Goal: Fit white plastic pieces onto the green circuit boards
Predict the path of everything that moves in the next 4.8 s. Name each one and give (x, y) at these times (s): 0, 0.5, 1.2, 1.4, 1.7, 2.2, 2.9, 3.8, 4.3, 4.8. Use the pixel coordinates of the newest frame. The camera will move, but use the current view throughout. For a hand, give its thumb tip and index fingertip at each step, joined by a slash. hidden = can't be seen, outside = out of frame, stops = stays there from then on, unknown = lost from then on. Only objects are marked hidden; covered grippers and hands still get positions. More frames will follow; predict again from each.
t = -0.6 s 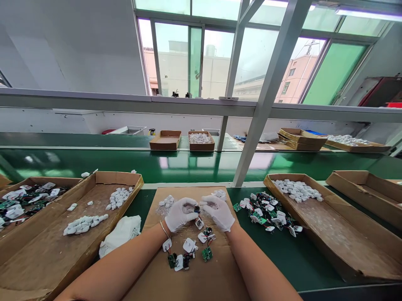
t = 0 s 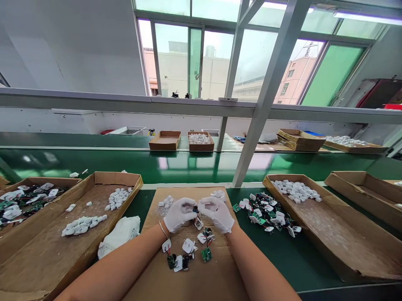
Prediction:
left hand: (197, 216)/(195, 204) (197, 216)/(195, 205) (198, 215)/(197, 208) (199, 218)/(198, 209) (203, 223)/(201, 214) (206, 232)/(208, 218) (205, 229)/(209, 214) (206, 229)/(210, 214) (206, 228)/(212, 210) (204, 228)/(208, 210)
right hand: (200, 210)/(202, 203) (200, 209)/(198, 207) (201, 210)/(200, 207) (200, 213)/(199, 205) (200, 216)/(196, 211) (195, 223)/(198, 218) (199, 220)/(199, 223) (200, 221)/(194, 218) (201, 221)/(192, 218) (200, 215)/(191, 213)

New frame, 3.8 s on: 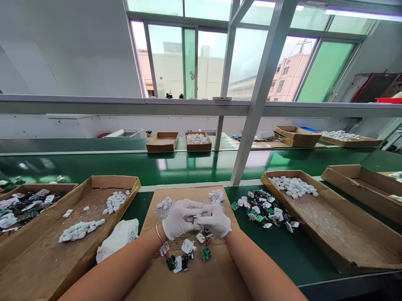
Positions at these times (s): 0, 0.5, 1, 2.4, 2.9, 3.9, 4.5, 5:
left hand: (204, 229)/(208, 213) (204, 228)/(209, 209) (202, 228)/(206, 209) (201, 228)/(203, 215) (200, 222)/(203, 208) (190, 228)/(200, 195) (202, 222)/(205, 210) (198, 237)/(203, 218)

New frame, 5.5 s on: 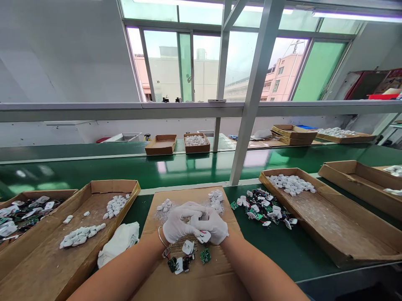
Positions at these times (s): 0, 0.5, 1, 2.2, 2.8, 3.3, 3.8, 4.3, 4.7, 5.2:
green circuit board with wired white plug plate: (199, 226) (197, 228) (195, 220) (190, 222) (189, 224) (187, 223) (191, 222) (194, 226) stops
left hand: (204, 237)/(204, 222) (200, 229)/(205, 215) (202, 225)/(201, 210) (200, 225)/(205, 214) (203, 228)/(207, 214) (204, 227)/(205, 214) (203, 226)/(205, 211) (203, 230)/(204, 214) (203, 231)/(204, 218) (202, 234)/(206, 214)
right hand: (194, 225)/(195, 225) (195, 215)/(196, 226) (196, 213)/(192, 222) (192, 223)/(191, 218) (196, 222)/(189, 213) (195, 217)/(195, 222) (193, 219)/(195, 222) (194, 223)/(193, 225) (195, 227)/(195, 227) (195, 221)/(198, 230)

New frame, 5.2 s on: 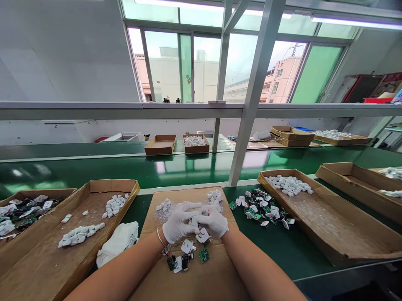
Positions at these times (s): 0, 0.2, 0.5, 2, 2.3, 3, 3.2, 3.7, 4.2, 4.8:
green circuit board with wired white plug plate: (195, 223) (197, 222) (194, 221) (186, 180) (182, 180) (169, 181) stops
small white plastic cap: hidden hidden hidden hidden hidden hidden (183, 199) (187, 206) (192, 209) hidden
left hand: (201, 234)/(205, 214) (200, 228)/(203, 209) (189, 228)/(191, 193) (184, 181)/(180, 179) unknown
right hand: (194, 220)/(197, 229) (195, 218)/(194, 224) (192, 223)/(190, 219) (211, 197)/(212, 189) (210, 212)/(210, 205) (211, 195)/(210, 194) (204, 201)/(203, 196) (199, 210)/(196, 205) (196, 215)/(192, 211) (204, 206)/(200, 204)

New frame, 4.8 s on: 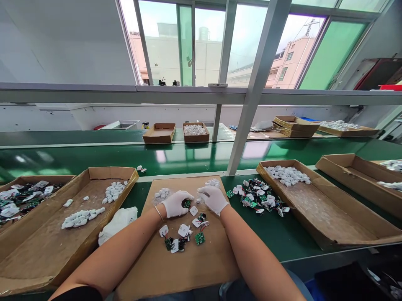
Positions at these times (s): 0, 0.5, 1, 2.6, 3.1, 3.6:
left hand: (187, 210)/(195, 201) (189, 208)/(194, 198) (191, 211)/(194, 199) (191, 204)/(193, 192) stops

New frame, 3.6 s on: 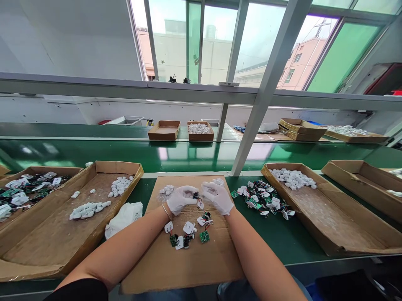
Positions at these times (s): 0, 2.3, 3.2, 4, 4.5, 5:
left hand: (200, 202)/(200, 193) (200, 201)/(199, 193) (202, 205)/(202, 195) (205, 211)/(210, 196) (205, 209)/(209, 194) (205, 208)/(208, 198)
right hand: (203, 192)/(202, 186) (204, 191)/(203, 188) (202, 196)/(203, 202) unknown

